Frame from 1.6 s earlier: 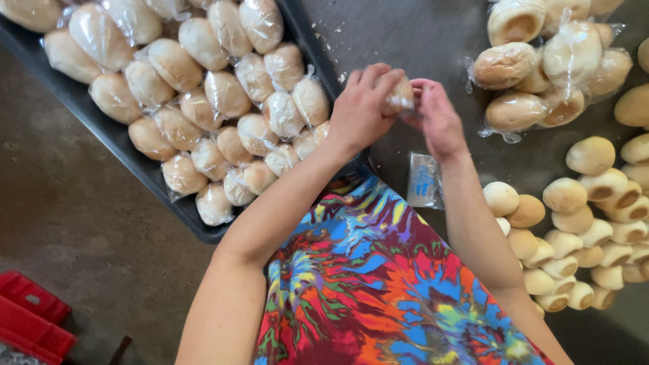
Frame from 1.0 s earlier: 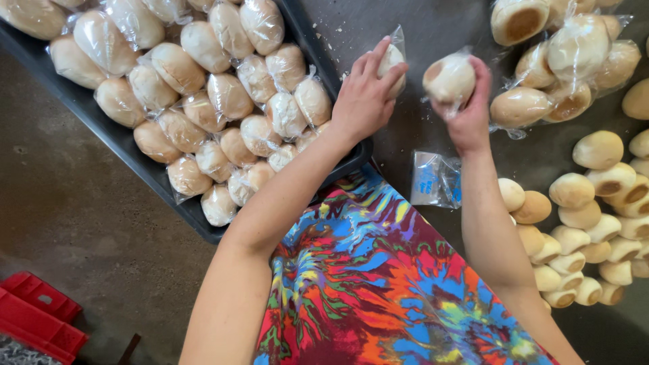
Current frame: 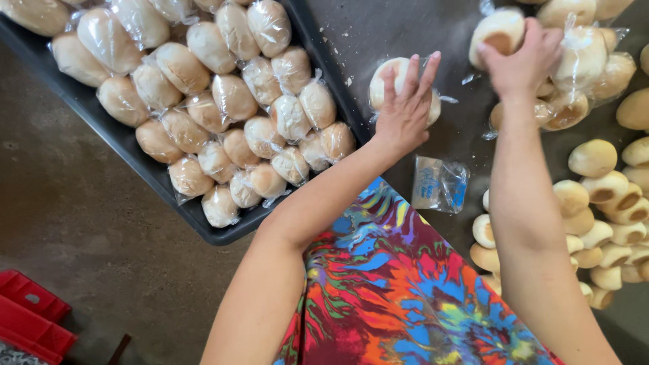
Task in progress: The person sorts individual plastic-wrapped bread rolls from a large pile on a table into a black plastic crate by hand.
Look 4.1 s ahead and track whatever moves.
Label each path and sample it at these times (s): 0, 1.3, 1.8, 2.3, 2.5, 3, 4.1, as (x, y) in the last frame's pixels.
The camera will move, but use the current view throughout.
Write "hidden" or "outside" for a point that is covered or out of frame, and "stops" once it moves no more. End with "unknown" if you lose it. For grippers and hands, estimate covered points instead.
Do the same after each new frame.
wrapped golden oval bread roll: (507, 116) (507, 116) (507, 116) (507, 116) (507, 116) (507, 116) (399, 125)
wrapped light tan bread roll: (522, 82) (522, 82) (522, 82) (522, 82) (522, 82) (522, 82) (352, 55)

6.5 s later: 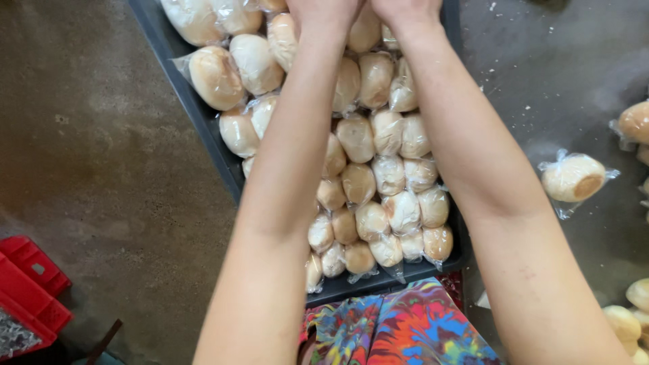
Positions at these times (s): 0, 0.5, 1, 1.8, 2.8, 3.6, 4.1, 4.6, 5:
wrapped white bread roll with brown base: (574, 177) (574, 177) (574, 177) (546, 223) (521, 205) (368, 46) hidden hidden hidden
wrapped cream bread roll: hidden hidden hidden hidden (546, 240) (474, 55) hidden hidden hidden

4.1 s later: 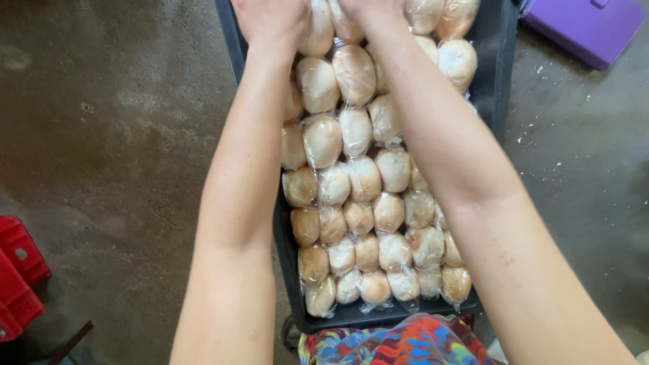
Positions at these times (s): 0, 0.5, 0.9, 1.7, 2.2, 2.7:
wrapped round tan bread roll: outside outside outside (530, 269) (510, 280) (515, 277)
wrapped golden bread roll: outside outside outside (542, 265) (532, 286) (495, 273)

